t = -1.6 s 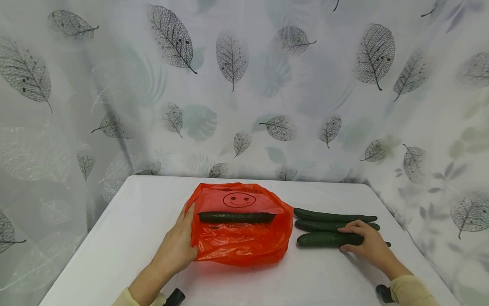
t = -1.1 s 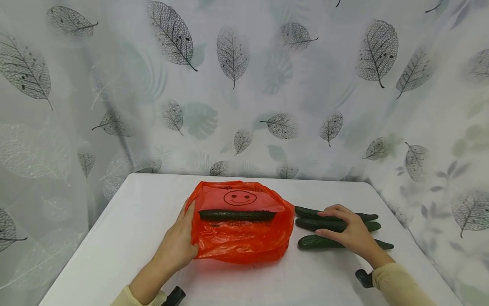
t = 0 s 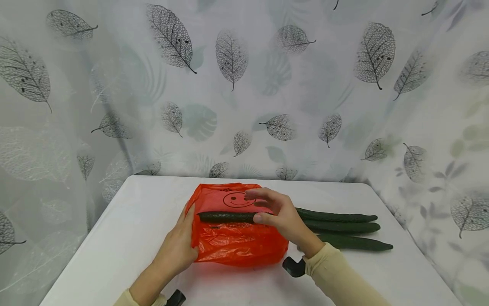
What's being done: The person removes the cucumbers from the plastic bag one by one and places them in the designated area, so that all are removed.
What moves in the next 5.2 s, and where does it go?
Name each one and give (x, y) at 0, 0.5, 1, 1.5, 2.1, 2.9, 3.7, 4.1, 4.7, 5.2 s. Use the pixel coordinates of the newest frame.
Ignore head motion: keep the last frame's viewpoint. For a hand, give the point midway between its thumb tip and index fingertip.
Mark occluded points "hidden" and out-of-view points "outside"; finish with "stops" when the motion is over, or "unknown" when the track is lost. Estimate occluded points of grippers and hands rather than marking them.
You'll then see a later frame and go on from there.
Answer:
dark green cucumber: (237, 218) (237, 218) (237, 218) (237, 218) (237, 218) (235, 217) (237, 221) (236, 219) (230, 215) (227, 205)
right hand: (251, 204) (242, 192) (230, 199) (232, 204) (235, 210) (237, 213) (237, 219) (238, 219) (236, 216) (233, 208)

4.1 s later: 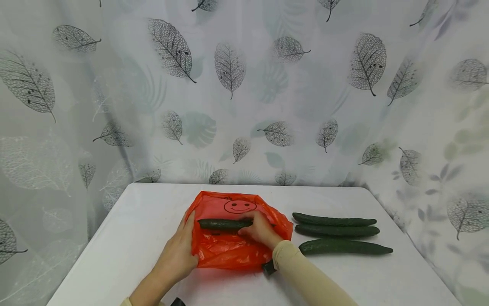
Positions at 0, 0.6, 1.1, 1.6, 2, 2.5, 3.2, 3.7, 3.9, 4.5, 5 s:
dark green cucumber: (235, 224) (230, 220) (227, 209) (243, 188) (266, 170) (272, 175) (285, 197) (299, 219) (306, 226) (325, 244) (334, 253)
right hand: (237, 224) (236, 221) (232, 213) (244, 196) (264, 182) (272, 186) (288, 206) (302, 223) (308, 229) (327, 245) (338, 256)

